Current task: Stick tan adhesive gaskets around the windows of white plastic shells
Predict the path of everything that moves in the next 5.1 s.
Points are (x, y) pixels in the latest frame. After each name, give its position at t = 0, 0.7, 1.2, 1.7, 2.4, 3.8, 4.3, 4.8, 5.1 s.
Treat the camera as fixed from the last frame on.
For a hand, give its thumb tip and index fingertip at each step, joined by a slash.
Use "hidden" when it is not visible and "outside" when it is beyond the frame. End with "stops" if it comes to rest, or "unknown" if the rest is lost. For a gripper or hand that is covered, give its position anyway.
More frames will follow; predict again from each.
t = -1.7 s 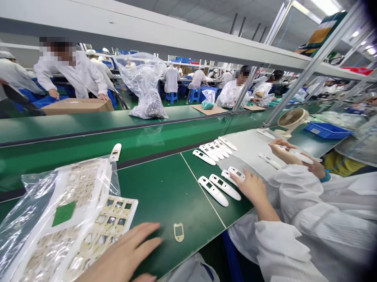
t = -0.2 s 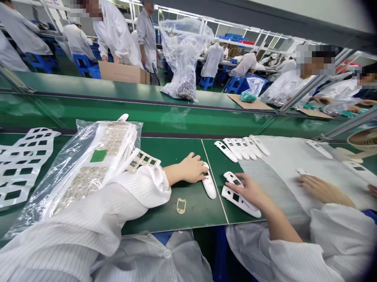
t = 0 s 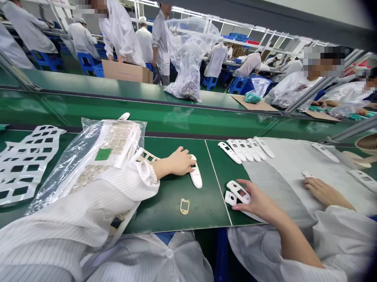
white plastic shell: hidden hidden (169, 180) (168, 177) (162, 176) (162, 176) (162, 176) (162, 176) (181, 151)
white plastic shell: (195, 172) (191, 173) (188, 171) (177, 172) (169, 173) stops
white plastic shell: (243, 207) (223, 185) (203, 172) (186, 176) (177, 175) stops
white plastic shell: (239, 192) (226, 167) (215, 161) (194, 169) (188, 165) stops
sheet of tan adhesive gaskets: (131, 192) (131, 192) (131, 192) (131, 192) (117, 201) (132, 181) (143, 177) (149, 181) (144, 182)
left hand: (194, 171)/(194, 164) (182, 175)/(183, 168) (178, 169)/(177, 163) (177, 168)/(176, 159) (139, 165)/(136, 152) (141, 138)/(141, 145) (149, 140)/(152, 131) (162, 137)/(164, 137) (161, 137)/(159, 139)
right hand: (234, 194)/(235, 185) (215, 167)/(214, 165) (208, 159)/(212, 154) (186, 171)/(192, 159) (173, 194)/(180, 172) (160, 150)/(165, 136) (167, 140)/(168, 134) (172, 145)/(173, 133) (171, 145)/(165, 137)

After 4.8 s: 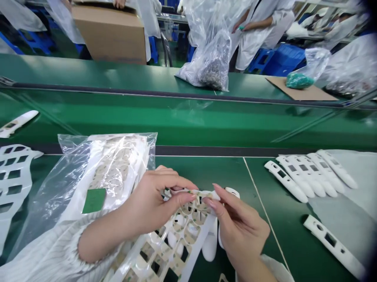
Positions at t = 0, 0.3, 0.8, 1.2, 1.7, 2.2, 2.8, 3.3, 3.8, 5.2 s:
white plastic shell: (182, 202) (209, 178) (175, 221) stops
sheet of tan adhesive gaskets: (168, 247) (160, 247) (162, 250) (158, 255) (155, 260) (152, 263) (153, 260) (150, 254) (117, 263) (140, 242)
tan adhesive gasket: hidden hidden hidden hidden hidden hidden (198, 207) (196, 214) (224, 201) (174, 210)
left hand: (194, 193)/(198, 192) (192, 196)/(190, 201) (192, 201)/(192, 208) (190, 200)/(189, 208) (192, 204)/(192, 211) (193, 204)/(193, 212) (193, 197)/(191, 204) (186, 184)/(184, 190) (153, 176)/(145, 183) (156, 276)/(178, 234)
right hand: (210, 200)/(217, 187) (209, 203)/(202, 197) (209, 204)/(205, 194) (207, 206)/(205, 196) (209, 207)/(212, 203) (210, 211)/(209, 216) (206, 218)/(200, 218) (211, 221)/(209, 231) (226, 201)/(230, 205) (176, 203)/(184, 204)

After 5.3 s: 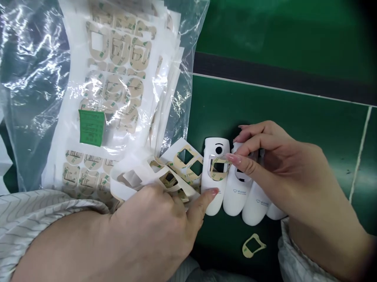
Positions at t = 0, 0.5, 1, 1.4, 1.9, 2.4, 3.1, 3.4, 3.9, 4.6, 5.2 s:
right hand: (228, 158)/(238, 162) (228, 156)/(235, 161) (230, 155)/(235, 160) (226, 155)/(234, 161) (230, 156)/(236, 162) (225, 164)/(235, 164) (225, 162)/(232, 161) (224, 159)/(230, 159) (218, 157)/(231, 159) (230, 150)/(247, 147) (228, 180)/(230, 161)

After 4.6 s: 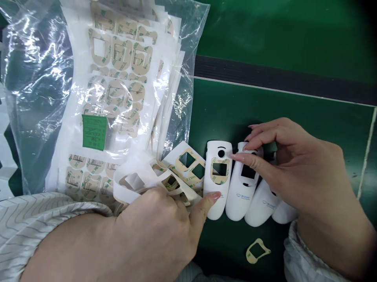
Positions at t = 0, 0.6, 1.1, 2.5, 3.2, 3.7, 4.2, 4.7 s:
tan adhesive gasket: (219, 171) (219, 170) (219, 170) outside stops
right hand: (232, 153)/(249, 150) (230, 183)/(232, 164) (229, 183)/(230, 164) unknown

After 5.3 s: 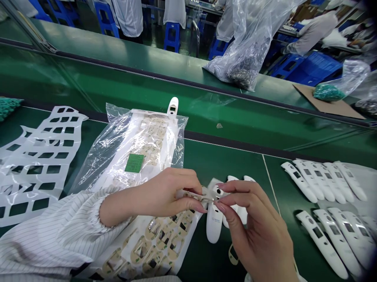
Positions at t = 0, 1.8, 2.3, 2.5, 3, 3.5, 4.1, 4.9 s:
white plastic shell: (215, 214) (215, 214) (218, 206) (218, 205) (218, 202) (218, 201) (219, 200) (221, 200)
sheet of tan adhesive gaskets: (158, 237) (173, 221) (176, 188) stops
tan adhesive gasket: (210, 199) (230, 199) (225, 197) (223, 195) (220, 196) (220, 196) (221, 194) (223, 193)
left hand: (207, 213)/(200, 204) (190, 172)/(190, 183) (200, 222)/(219, 216) (202, 221)/(219, 215) (204, 219)/(218, 216) (205, 219)/(218, 215) (204, 219)/(215, 217) (201, 222)/(218, 218)
right hand: (225, 201)/(222, 205) (235, 193)/(237, 195) (229, 195)/(230, 199) (227, 194)/(229, 198) (227, 193)/(228, 197) (227, 193)/(229, 197) (226, 194)/(228, 198) (224, 193)/(226, 197)

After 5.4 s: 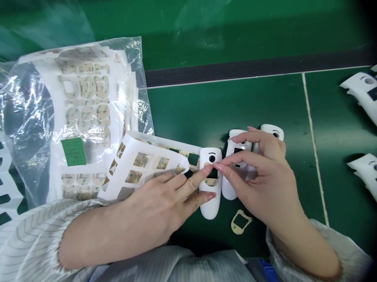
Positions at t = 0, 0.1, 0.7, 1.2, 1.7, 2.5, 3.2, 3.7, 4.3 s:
white plastic shell: (210, 183) (210, 184) (210, 187) (208, 197) (231, 104) hidden hidden hidden hidden
sheet of tan adhesive gaskets: (147, 166) (147, 166) (142, 173) (139, 200) hidden hidden hidden hidden (146, 266)
tan adhesive gasket: (211, 175) (211, 176) (211, 177) (210, 186) (253, 85) hidden hidden hidden hidden
left hand: (179, 203)/(210, 195) (179, 202)/(210, 193) (180, 200)/(209, 192) (172, 196)/(210, 194) unknown
right hand: (219, 163)/(221, 167) (219, 162)/(222, 165) (222, 154)/(221, 148) (208, 157)/(215, 151) (264, 54)/(245, 58) unknown

